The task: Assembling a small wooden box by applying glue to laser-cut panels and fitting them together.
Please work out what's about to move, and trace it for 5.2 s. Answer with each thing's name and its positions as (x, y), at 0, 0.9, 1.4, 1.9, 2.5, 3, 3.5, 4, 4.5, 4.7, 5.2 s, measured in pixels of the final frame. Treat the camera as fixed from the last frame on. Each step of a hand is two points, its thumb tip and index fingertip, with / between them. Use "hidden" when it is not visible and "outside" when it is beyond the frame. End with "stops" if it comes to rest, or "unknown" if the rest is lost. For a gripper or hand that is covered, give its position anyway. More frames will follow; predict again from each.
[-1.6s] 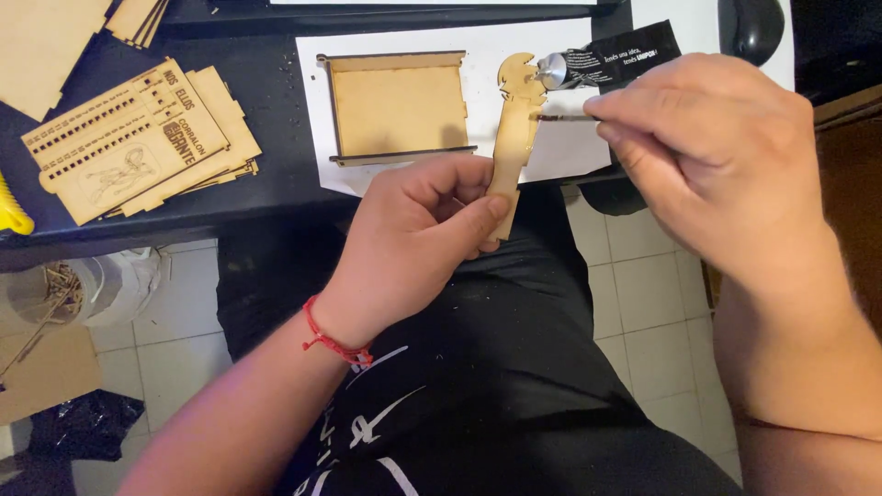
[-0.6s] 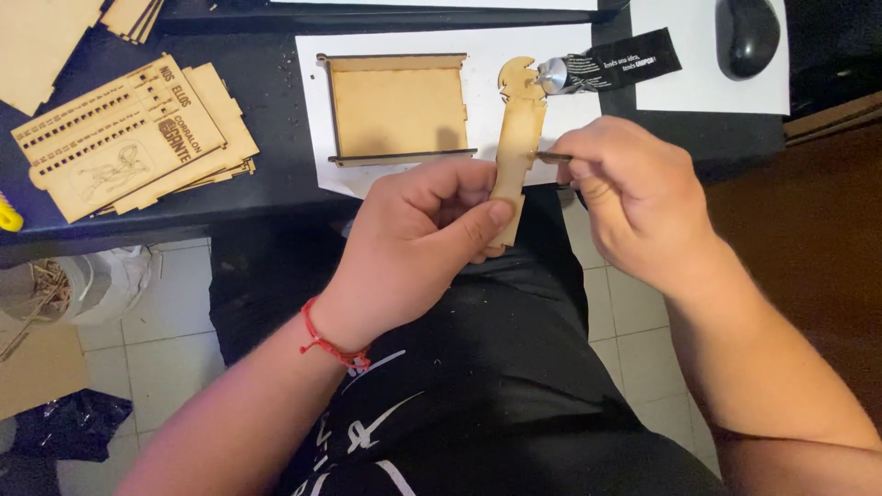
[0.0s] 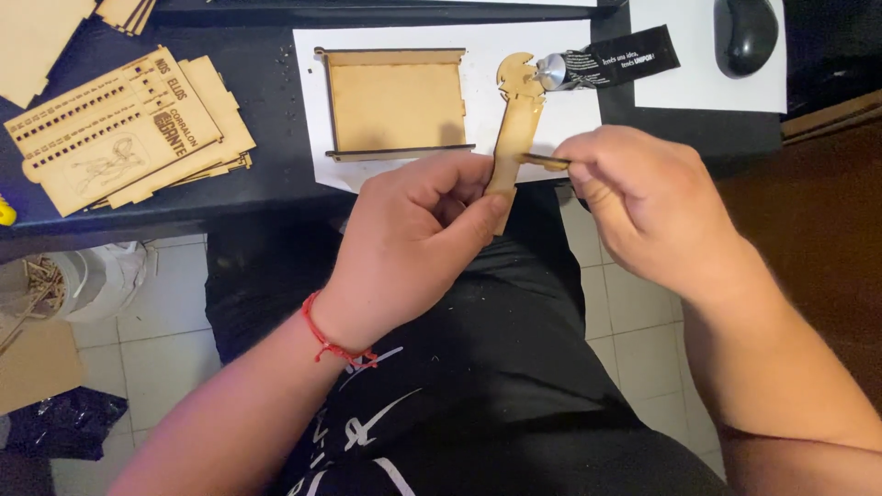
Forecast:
narrow wooden side panel: (513, 160) (517, 161) (520, 164) (521, 165) (516, 168) (507, 167) (517, 163) (525, 175) (519, 172) (511, 155) (505, 151)
thin wooden glue stick: (562, 164) (587, 114) (583, 119) (589, 127) (595, 98) (624, 150) (577, 151) (572, 134) (588, 202) (571, 201) (549, 202)
left hand: (500, 198)/(497, 212) (494, 205)/(469, 233) (500, 206)/(477, 234) (504, 211)/(482, 234) (494, 212)/(467, 235) (495, 202)/(489, 225) (507, 199)/(515, 193) (505, 197)/(530, 196) (503, 198)/(504, 216) (499, 183)/(504, 195) (494, 177)/(497, 192)
right hand: (580, 166)/(560, 165) (611, 115)/(590, 109) (607, 111)/(586, 110) (594, 135)/(589, 123) (613, 102)/(595, 106) (608, 152)/(601, 140) (580, 157)/(567, 147) (570, 142)/(560, 146) (575, 210)/(560, 206) (567, 205)/(552, 199) (557, 201)/(545, 193)

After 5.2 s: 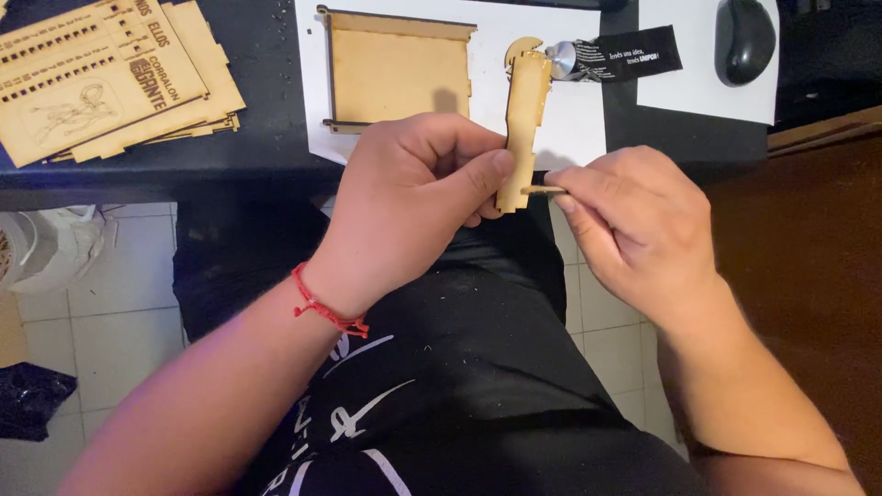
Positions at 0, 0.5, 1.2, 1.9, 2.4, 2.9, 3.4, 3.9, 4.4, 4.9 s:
narrow wooden side panel: (522, 132) (525, 130) (511, 107) (511, 117) (505, 116) (516, 126) (539, 169) (517, 156) outside (520, 63)
thin wooden glue stick: (558, 190) (559, 195) (551, 198) (563, 177) (570, 184) (596, 140) (573, 183) (612, 101) (559, 97) (562, 92)
left hand: (508, 159)/(509, 174) (512, 157)/(513, 171) (504, 142)/(504, 147) (502, 148)/(504, 159) (492, 147)/(492, 161) (496, 159)/(503, 169) (514, 195)/(536, 190) (497, 175)/(519, 176) (396, 38)/(422, 44) (504, 39)/(479, 49)
right hand: (568, 190)/(555, 181) (569, 188)/(557, 180) (549, 200)/(545, 192) (562, 179)/(559, 166) (575, 173)/(565, 165) (583, 131)/(577, 127) (561, 175)/(556, 176) (621, 112)/(614, 93) (563, 98)/(566, 99) (624, 73)/(611, 66)

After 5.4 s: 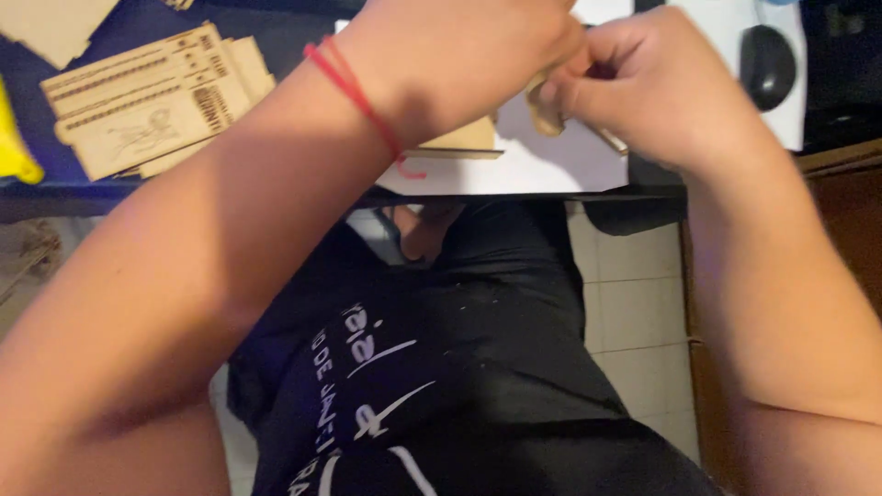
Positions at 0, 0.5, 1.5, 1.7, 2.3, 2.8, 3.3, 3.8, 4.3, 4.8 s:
narrow wooden side panel: (546, 94) (616, 74) (460, 31) (372, 44) (379, 54) stops
left hand: (523, 96)/(503, 90) (303, 85)/(304, 55) (390, 147)/(388, 153) (384, 150)/(385, 155) (395, 153)/(377, 154) (395, 159)/(378, 154) (396, 158)/(392, 112) (390, 158)/(385, 118) (389, 154)/(386, 125) (135, 118)/(120, 62)
right hand: (540, 91)/(553, 105) (612, 82)/(617, 87) (463, 50)/(460, 66) (386, 46)/(383, 67) (394, 60)/(392, 84) (392, 70)/(387, 85) (390, 61)/(389, 80) (390, 62)/(393, 87) (389, 65)/(386, 79) (385, 61)/(385, 97)

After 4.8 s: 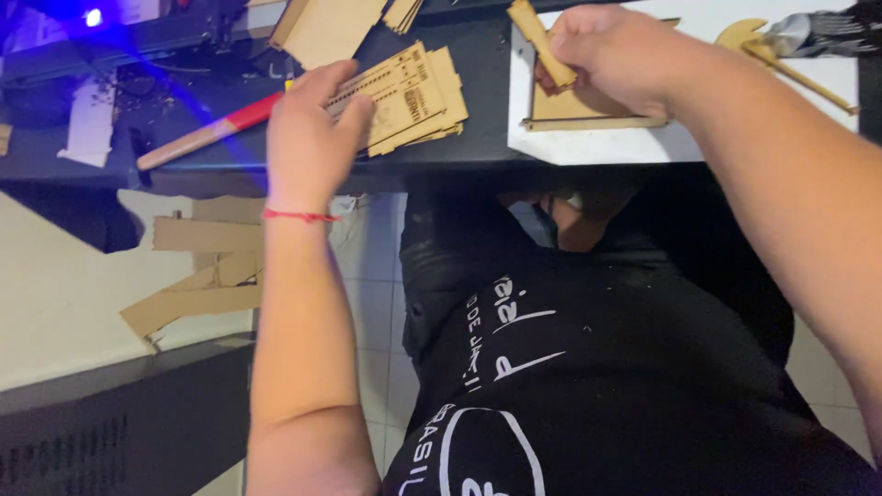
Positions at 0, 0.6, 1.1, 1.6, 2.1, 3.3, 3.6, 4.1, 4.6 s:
narrow wooden side panel: (542, 43) (546, 42) (601, 20) (593, 15) (631, 25) (607, 37) (604, 35) (666, 7) (697, 64)
engraved wooden lid with rows of holes: (382, 99) (371, 89) (458, 98) (470, 14) (490, 28) (498, 18) (497, 19) (492, 18) (489, 24)
left hand: (371, 110)/(366, 74) (386, 134)/(350, 48) (398, 84)/(480, 96) (440, 36)/(432, 35) (469, 25)/(467, 10) (476, 19)/outside (478, 20)/outside (471, 16)/outside (459, 29)/outside
right hand: (549, 43)/(547, 74) (554, 39)/(565, 61) (591, 6)/(567, 31) (603, 15)/(575, 32) (639, 22)/(617, 39) (624, 39)/(593, 49) (621, 40)/(590, 49) (687, 3)/(711, 49) (709, 90)/(714, 91)

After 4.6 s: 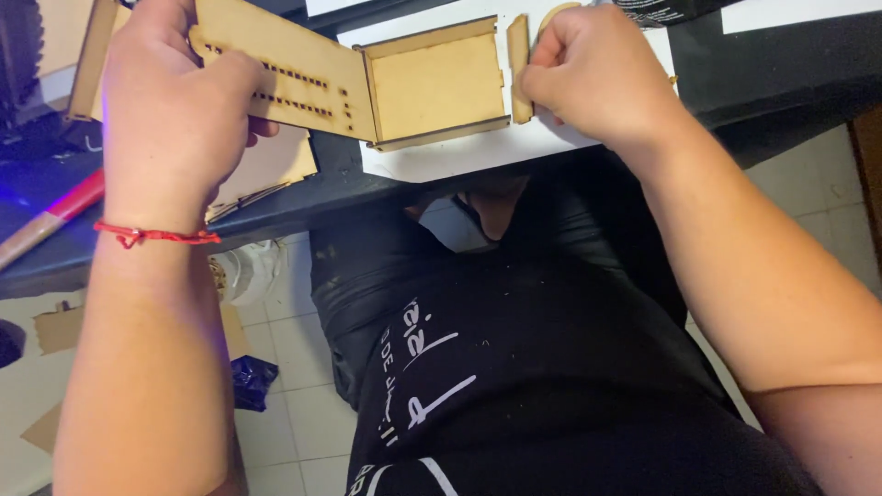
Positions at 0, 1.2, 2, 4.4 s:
narrow wooden side panel: (520, 68) (478, 71) (496, 61) hidden
engraved wooden lid with rows of holes: (287, 69) (320, 83) (346, 73) (366, 92)
left hand: (249, 83)/(242, 43) (256, 121)/(261, 107) (304, 133)/(308, 126) (364, 186)/(363, 185)
right hand: (538, 90)/(541, 92) (496, 76)/(519, 108) (515, 73)/(542, 92) unknown

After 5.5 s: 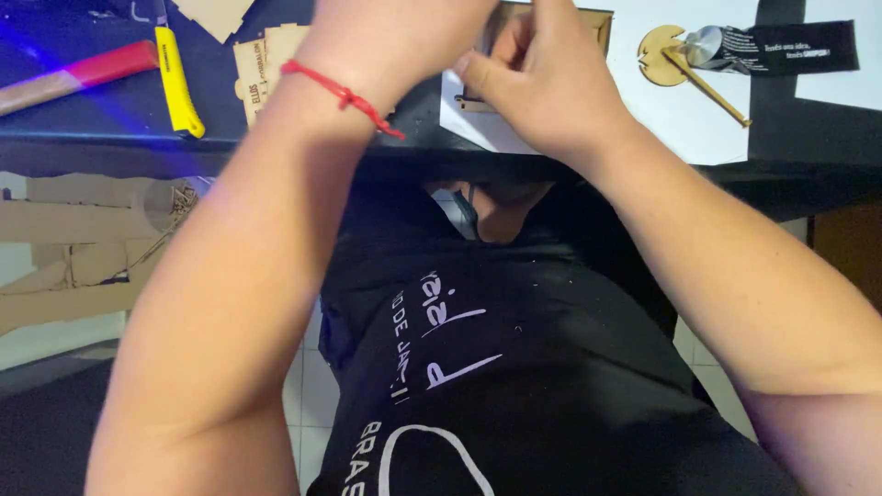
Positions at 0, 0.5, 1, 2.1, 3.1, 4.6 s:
engraved wooden lid with rows of holes: (492, 28) (510, 39) (594, 43) (550, 69) (548, 63) (543, 62)
right hand: (459, 64)/(503, 45) (521, 45)/(530, 47) (587, 100)/(594, 50) (545, 135)/(547, 24) (541, 123)/(542, 19) (542, 122)/(544, 17)

